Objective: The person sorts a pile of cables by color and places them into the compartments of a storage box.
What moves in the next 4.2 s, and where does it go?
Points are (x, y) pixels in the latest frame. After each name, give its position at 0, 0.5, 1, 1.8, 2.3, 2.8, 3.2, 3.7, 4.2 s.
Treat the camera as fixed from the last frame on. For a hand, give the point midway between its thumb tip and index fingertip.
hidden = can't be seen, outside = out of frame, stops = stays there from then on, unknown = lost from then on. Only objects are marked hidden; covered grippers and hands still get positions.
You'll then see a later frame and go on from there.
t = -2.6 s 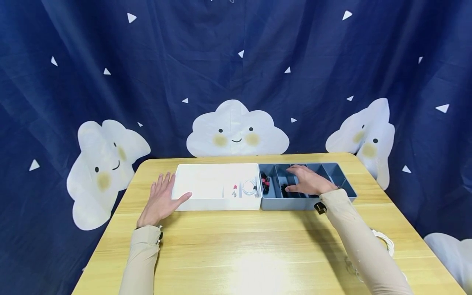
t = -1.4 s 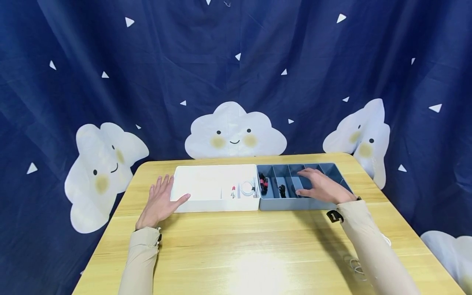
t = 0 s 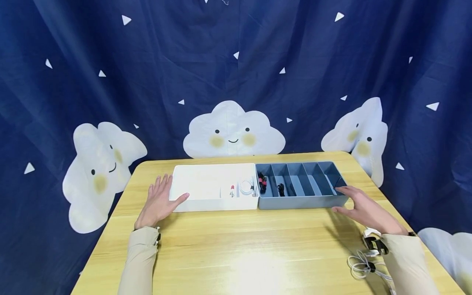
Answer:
coiled white cable: (372, 238) (372, 238) (372, 238) (372, 238) (373, 240) (373, 239) (371, 238) (365, 234) (355, 230)
right hand: (334, 199) (351, 210) (358, 220) (362, 231) (367, 237) (368, 243) (368, 246) (365, 244) (357, 241)

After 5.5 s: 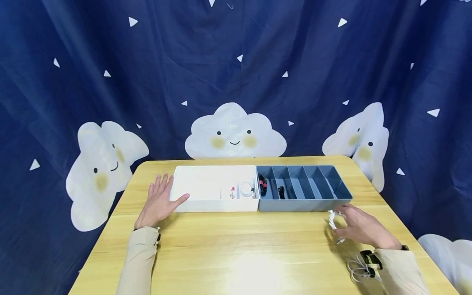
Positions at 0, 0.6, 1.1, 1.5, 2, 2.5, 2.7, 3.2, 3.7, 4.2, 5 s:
coiled white cable: (337, 224) (321, 213) (313, 206) (309, 202) (302, 199) (294, 194) (290, 192) (279, 188) (269, 182) (257, 180) (237, 175)
right hand: (332, 226) (318, 211) (310, 206) (305, 202) (299, 198) (290, 194) (287, 191) (276, 186) (265, 182) (253, 180) (234, 177)

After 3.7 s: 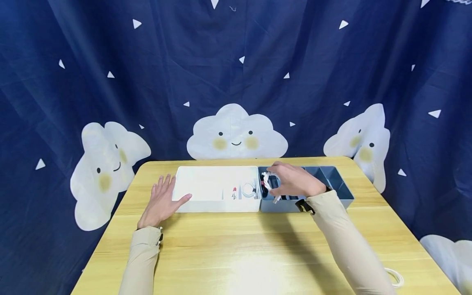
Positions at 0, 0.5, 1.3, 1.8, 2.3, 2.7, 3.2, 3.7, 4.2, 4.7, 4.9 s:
coiled white cable: (271, 183) (259, 180) (239, 175) (230, 175) (220, 176) (215, 178) (214, 179) stops
right hand: (267, 182) (255, 180) (235, 177) (228, 179) (217, 181) (213, 182) (211, 184) stops

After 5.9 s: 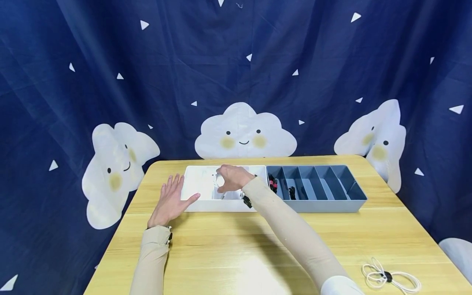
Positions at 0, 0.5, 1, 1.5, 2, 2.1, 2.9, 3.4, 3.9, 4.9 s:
coiled white cable: (220, 182) (223, 191) stops
right hand: (216, 185) (217, 184) (219, 185) (222, 180) (231, 180) (233, 180) (252, 180) (265, 181) (280, 184) (309, 193)

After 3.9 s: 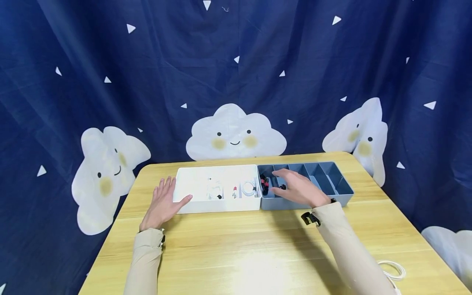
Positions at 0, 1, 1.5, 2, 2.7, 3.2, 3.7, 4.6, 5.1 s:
looped white cable with black strap: (389, 270) (389, 270) (389, 270) (389, 270) (389, 270) (389, 270) (389, 270) (389, 270) (371, 260)
right hand: (270, 182) (298, 189) (311, 196) (322, 207) (336, 226) (349, 234) (357, 245) (366, 257) (375, 262)

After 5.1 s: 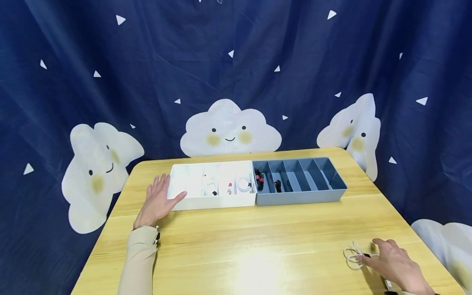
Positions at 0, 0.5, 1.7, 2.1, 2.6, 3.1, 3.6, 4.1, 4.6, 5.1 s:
looped white cable with black strap: (366, 257) (365, 256) (354, 248) (349, 245) (346, 240) (340, 233) (335, 227) (327, 220) (317, 213) (310, 208)
right hand: (367, 255) (364, 255) (353, 245) (348, 240) (345, 234) (339, 227) (333, 222) (325, 215) (315, 209) (308, 202)

